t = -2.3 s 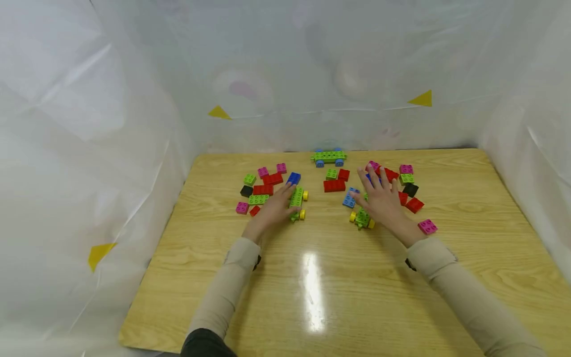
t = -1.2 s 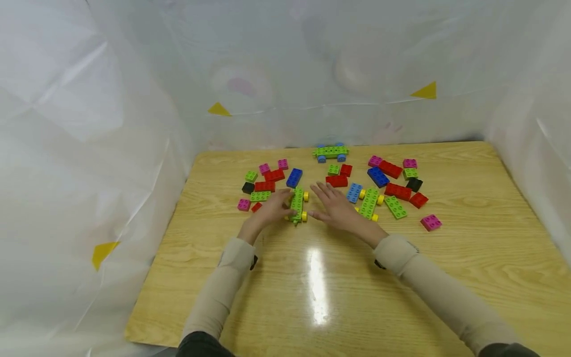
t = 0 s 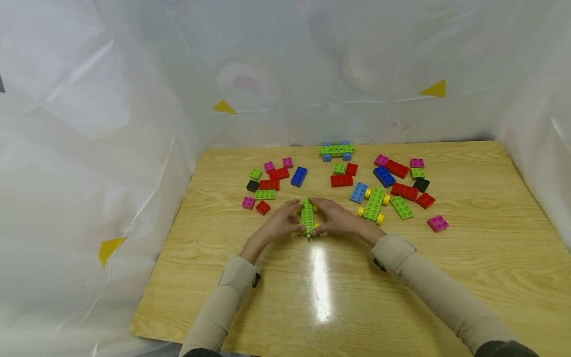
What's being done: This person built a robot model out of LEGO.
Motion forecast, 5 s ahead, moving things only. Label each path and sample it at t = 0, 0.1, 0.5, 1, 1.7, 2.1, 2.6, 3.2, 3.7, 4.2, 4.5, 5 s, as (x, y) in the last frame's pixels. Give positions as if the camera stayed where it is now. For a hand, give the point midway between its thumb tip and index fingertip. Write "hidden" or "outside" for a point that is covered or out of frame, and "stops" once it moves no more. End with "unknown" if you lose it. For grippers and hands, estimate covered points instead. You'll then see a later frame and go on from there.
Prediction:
green LEGO car base with yellow wheels: (308, 217) (308, 218) (311, 224) (315, 230) stops
pink square LEGO brick: (248, 202) (248, 202) (248, 202) (248, 202) (248, 202) (248, 202) (249, 203) (248, 203) (247, 203) (255, 198) (265, 200) (289, 210)
left hand: (307, 216) (307, 217) (310, 223) (313, 228) (274, 205) (253, 200) (247, 200) (252, 201) (250, 205) (259, 200) (270, 203) (293, 212)
right hand: (312, 215) (312, 217) (315, 222) (319, 228) stops

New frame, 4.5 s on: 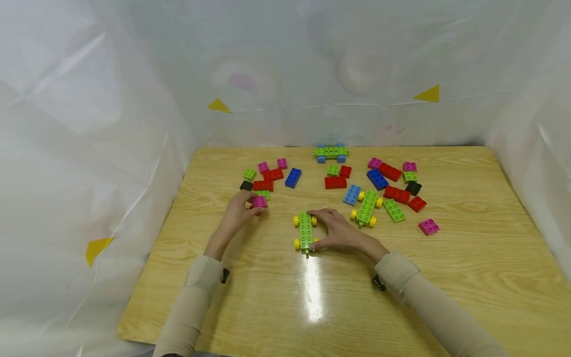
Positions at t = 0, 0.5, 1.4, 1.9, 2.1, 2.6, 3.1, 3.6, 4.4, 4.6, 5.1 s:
pink square LEGO brick: (259, 201) (283, 212) (303, 222) stops
left hand: (264, 203) (287, 213) (307, 223) stops

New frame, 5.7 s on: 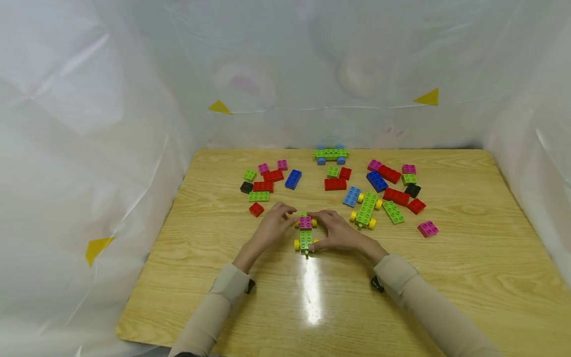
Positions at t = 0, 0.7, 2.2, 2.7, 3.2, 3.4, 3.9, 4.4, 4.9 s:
green rectangular LEGO brick: (259, 196) (259, 196) (268, 200) (275, 202) (283, 196) (287, 196) (294, 210) (301, 223) (304, 224)
left hand: (300, 215) (279, 209) (271, 199) (279, 200) (287, 195) (291, 195) (298, 211) (306, 223) (308, 224)

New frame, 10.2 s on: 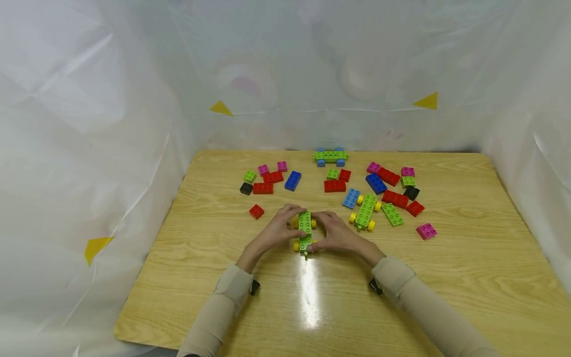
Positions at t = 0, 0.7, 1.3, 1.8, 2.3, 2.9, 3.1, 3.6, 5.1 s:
red square LEGO brick: (256, 211) (256, 211) (256, 211) (257, 210) (263, 206) (296, 207) (300, 211) stops
left hand: (309, 222) (309, 222) (298, 218) (262, 208) (267, 207) (300, 209) (304, 212) (307, 214) (310, 212)

